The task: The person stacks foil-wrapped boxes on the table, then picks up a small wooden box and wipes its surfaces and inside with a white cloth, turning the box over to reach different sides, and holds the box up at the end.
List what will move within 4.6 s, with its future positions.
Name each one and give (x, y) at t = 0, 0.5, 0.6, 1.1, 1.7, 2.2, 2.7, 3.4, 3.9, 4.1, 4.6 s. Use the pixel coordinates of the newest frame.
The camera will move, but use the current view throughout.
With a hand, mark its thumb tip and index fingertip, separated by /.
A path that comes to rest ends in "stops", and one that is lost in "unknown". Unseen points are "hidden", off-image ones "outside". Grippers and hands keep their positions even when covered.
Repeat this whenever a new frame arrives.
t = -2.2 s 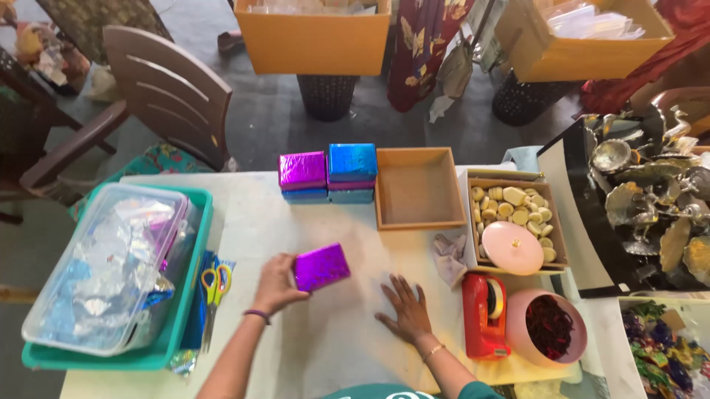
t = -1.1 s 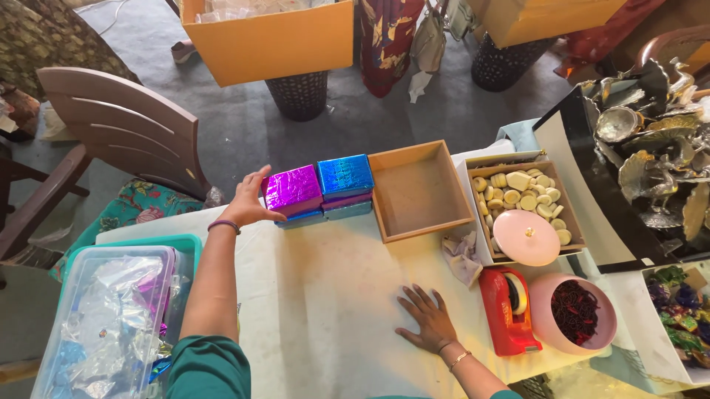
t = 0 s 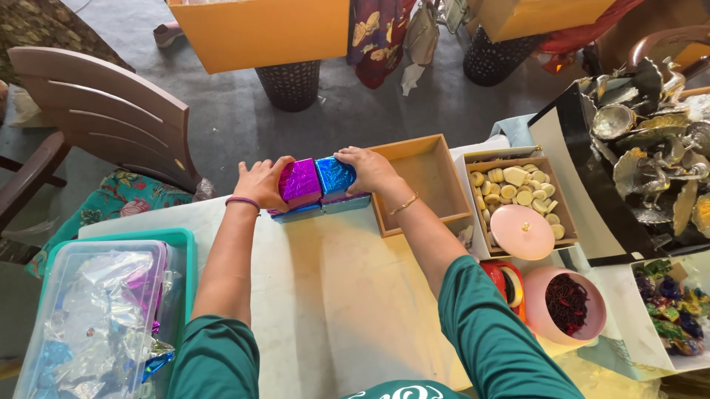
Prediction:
purple foil-wrapped box: (297, 181) (299, 184) (299, 185) (306, 188) (303, 190) (307, 186) (306, 242) stops
left hand: (286, 213)/(292, 161) (284, 209)/(293, 159) (284, 208)/(294, 159) (289, 207)/(289, 158) (289, 210)/(289, 161) (293, 208)/(294, 158) (338, 306)/(321, 273) outside/(242, 388) outside outside outside
right hand: (351, 196)/(336, 153) (341, 196)/(338, 151) (348, 203)/(348, 163) (389, 282)/(392, 257) (361, 200)/(388, 169) (351, 200)/(381, 169) (394, 319)/(396, 285) (407, 385)/(416, 333) (423, 376)/(432, 344) (420, 380)/(424, 349) (424, 359)/(424, 334)

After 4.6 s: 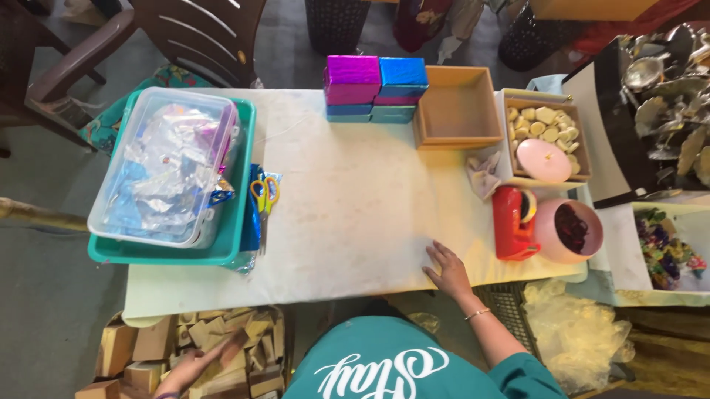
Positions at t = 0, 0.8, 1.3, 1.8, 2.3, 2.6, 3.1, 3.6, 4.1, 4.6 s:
small brown wooden box: (227, 348) (387, 208) (372, 202) (372, 202) (372, 202) (365, 207) (364, 213) stops
white wiping cloth: (484, 175) (521, 190) (497, 213) (455, 224) (456, 215) (459, 207) (415, 169) (413, 156) (408, 151) (405, 142)
left hand: (220, 344)/(207, 353) (382, 219)/(377, 185) (503, 165)/(462, 102) (449, 240)/(421, 147) (380, 228)/(358, 174) (355, 235)/(338, 189) (352, 233)/(346, 197) stops
right hand: (424, 268)/(428, 247) (451, 224)/(458, 214) (449, 247)/(455, 234) (430, 259)/(438, 245) (433, 262)/(441, 241) (437, 260)/(440, 241) (363, 231)/(363, 211) (372, 238)/(365, 217) (387, 227)/(376, 210) (373, 218)/(373, 199)

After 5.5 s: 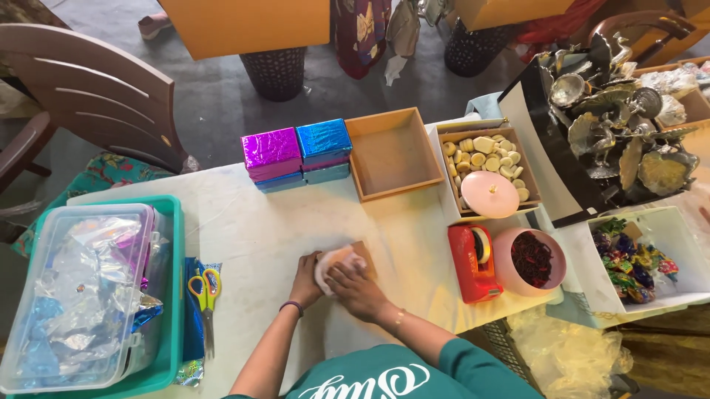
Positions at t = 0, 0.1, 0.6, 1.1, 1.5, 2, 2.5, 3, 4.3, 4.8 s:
white wiping cloth: (337, 266) (330, 262) (364, 263) (353, 259) (351, 245) (357, 254) (363, 263) (335, 274) (361, 249) (323, 272)
left hand: (333, 285)/(319, 250) (331, 282)/(323, 253) (351, 277)/(331, 240) (344, 280)/(340, 251) (341, 282)/(340, 259) (338, 286)/(339, 262) (334, 285)/(338, 265) (328, 284)/(333, 276) (332, 289)/(327, 263) (325, 284)/(321, 273)
right hand: (338, 297)/(328, 280) (326, 293)/(320, 272) (365, 252)/(366, 249) (345, 246)/(342, 239) (344, 247)/(340, 244) (342, 249)/(338, 249) (337, 262)/(333, 259) (326, 277)/(323, 260) (362, 249)/(359, 236) (326, 280)/(324, 262)

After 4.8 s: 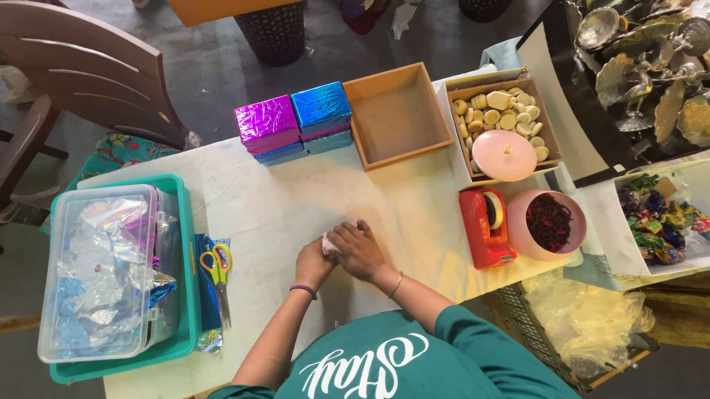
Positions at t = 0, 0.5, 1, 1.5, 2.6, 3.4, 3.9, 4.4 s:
white wiping cloth: (332, 243) (342, 235) (337, 238) (342, 225) (333, 227) (348, 219) (343, 216) (343, 215)
left hand: (336, 254)/(332, 243) (337, 258)/(327, 252) (340, 255)/(329, 247) (348, 235)/(342, 231) (337, 233)/(337, 231) (356, 243)/(345, 215) (347, 242)/(341, 218) (347, 246)/(341, 217)
right hand: (336, 251)/(332, 234) (336, 244)/(328, 227) (341, 239)/(335, 226) (336, 213)/(340, 211) (333, 227)/(329, 221) (343, 216)/(345, 210) (337, 207)/(340, 208) (340, 202)/(339, 209)

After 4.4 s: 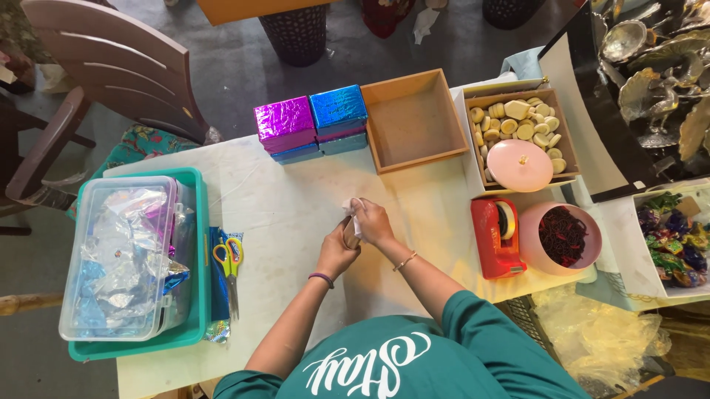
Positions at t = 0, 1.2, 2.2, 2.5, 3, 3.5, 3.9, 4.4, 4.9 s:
small brown wooden box: (351, 231) (354, 240) (367, 239) (371, 256) (350, 246) (356, 239) (352, 244) (345, 244) (346, 244)
white wiping cloth: (354, 214) (345, 230) (342, 247) (392, 239) (405, 251) (365, 226) (361, 226) (342, 237) (344, 233)
left hand: (357, 245)/(352, 216) (350, 243)/(345, 242) (352, 262)/(346, 259) (356, 276)/(356, 255) (352, 256)/(325, 238) (375, 257)/(343, 218) (357, 265)/(333, 230) (356, 261)/(332, 238) (358, 262)/(330, 232)
right hand: (352, 201)/(351, 208) (349, 233)/(347, 223) (345, 251)/(341, 240) (390, 223)/(391, 225) (411, 262)/(402, 245) (372, 237)/(368, 218) (367, 233)/(365, 215) (349, 242)/(343, 221) (350, 254)/(340, 236)

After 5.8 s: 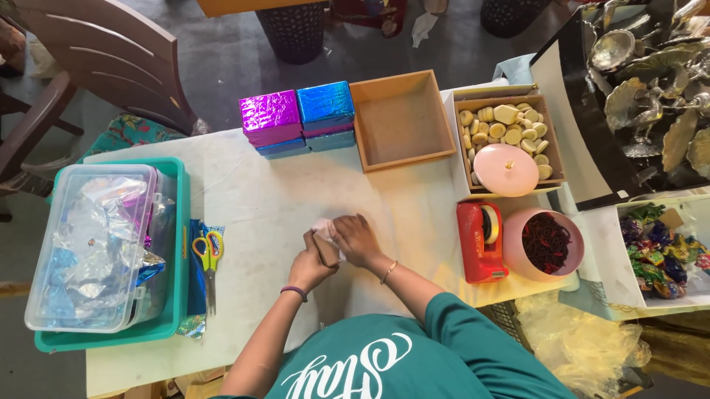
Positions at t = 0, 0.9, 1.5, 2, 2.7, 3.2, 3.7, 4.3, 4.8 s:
small brown wooden box: (326, 246) (332, 248) (341, 244) (332, 246) (337, 242) (344, 244) stops
white wiping cloth: (327, 232) (312, 232) (355, 224) (336, 230) (325, 236) (316, 241) (319, 247) (325, 242) (330, 247)
left hand: (337, 267)/(308, 231) (331, 265)/(323, 263) (334, 268)/(317, 231) (335, 266)/(317, 230) (333, 266)/(322, 246) (333, 260)/(326, 242) (335, 259)/(321, 234) (336, 264)/(314, 229) (331, 257)/(314, 231)
right hand: (333, 235)/(333, 223) (316, 237)/(313, 222) (369, 242)/(373, 240) (331, 233)/(335, 214) (331, 237)/(327, 217) (325, 251)/(318, 228) (325, 263)/(318, 241) (334, 253)/(322, 235) (333, 253)/(326, 237)

